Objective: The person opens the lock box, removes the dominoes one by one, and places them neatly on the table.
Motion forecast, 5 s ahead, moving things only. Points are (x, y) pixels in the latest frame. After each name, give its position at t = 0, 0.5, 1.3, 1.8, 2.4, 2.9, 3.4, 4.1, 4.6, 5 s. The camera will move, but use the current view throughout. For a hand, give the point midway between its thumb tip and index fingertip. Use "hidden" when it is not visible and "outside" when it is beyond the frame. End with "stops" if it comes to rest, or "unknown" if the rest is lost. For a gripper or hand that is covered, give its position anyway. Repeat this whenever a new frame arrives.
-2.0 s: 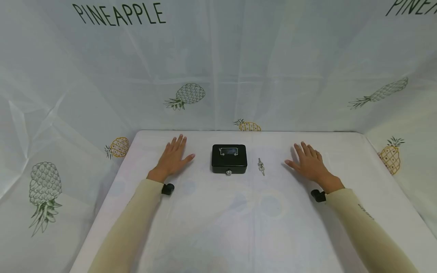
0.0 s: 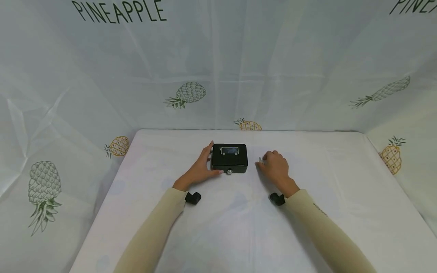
small silver keys on a ring: (261, 161) (261, 161) (256, 161) (257, 160) (257, 163) (255, 170) (244, 171) (237, 171) (235, 171) (233, 171)
right hand: (264, 163) (264, 166) (263, 166) (263, 164) (263, 167) (258, 171) (249, 175) (242, 176) (240, 179) (239, 180)

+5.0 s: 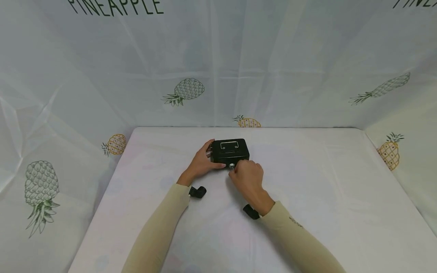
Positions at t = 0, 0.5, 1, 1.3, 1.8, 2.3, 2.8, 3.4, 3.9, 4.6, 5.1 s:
small silver keys on a ring: (232, 168) (231, 168) (231, 169) (231, 171) (230, 174) stops
right hand: (239, 178) (235, 170) (233, 172) (234, 174) (234, 176) (243, 171) (249, 163) (241, 156) stops

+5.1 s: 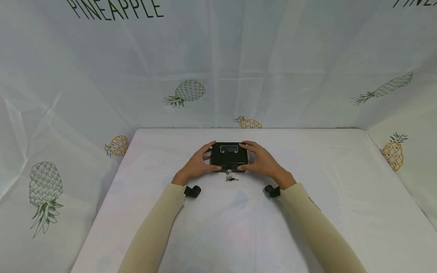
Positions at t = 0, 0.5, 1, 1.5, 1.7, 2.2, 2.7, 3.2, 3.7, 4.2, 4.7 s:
left hand: (218, 155) (218, 154) (218, 152) (219, 150) (218, 149) (217, 148) (217, 147) (217, 145) (214, 141) (214, 138) (214, 135)
right hand: (241, 157) (241, 155) (241, 154) (241, 151) (241, 150) (241, 148) (241, 146) (244, 146) (245, 143) (245, 139) (248, 135)

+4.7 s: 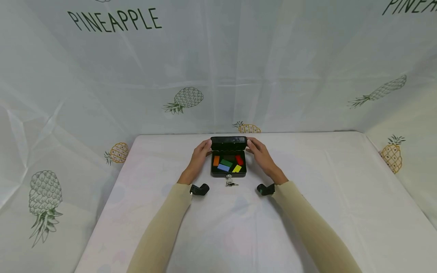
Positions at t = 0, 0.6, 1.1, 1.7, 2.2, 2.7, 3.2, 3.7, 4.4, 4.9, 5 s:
left hand: (213, 141) (210, 139) (209, 140) (211, 143) (216, 156) (216, 162) stops
right hand: (247, 140) (248, 136) (249, 135) (248, 139) (244, 149) (231, 158) (224, 164) (223, 167) stops

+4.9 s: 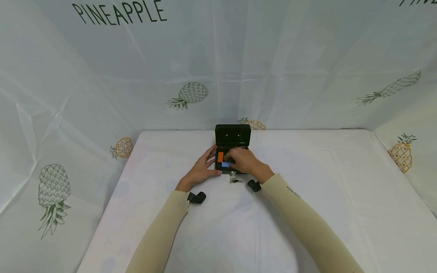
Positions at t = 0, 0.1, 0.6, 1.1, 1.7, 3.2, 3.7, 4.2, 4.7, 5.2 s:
light blue domino: (226, 165) (226, 165) (233, 159) (248, 155) (264, 151) (269, 150) stops
right hand: (228, 166) (229, 166) (233, 162) (250, 158) (268, 153) (272, 151) (256, 154) (243, 161) (240, 164) (240, 167)

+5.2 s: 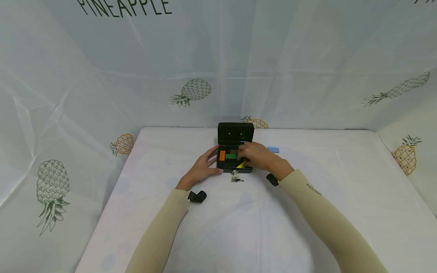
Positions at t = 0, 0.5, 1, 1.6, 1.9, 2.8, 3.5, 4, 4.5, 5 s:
yellow domino: (241, 165) (239, 165) (239, 165) (244, 157) (251, 156) (271, 154) stops
right hand: (242, 166) (242, 167) (241, 166) (246, 160) (253, 158) (274, 157) stops

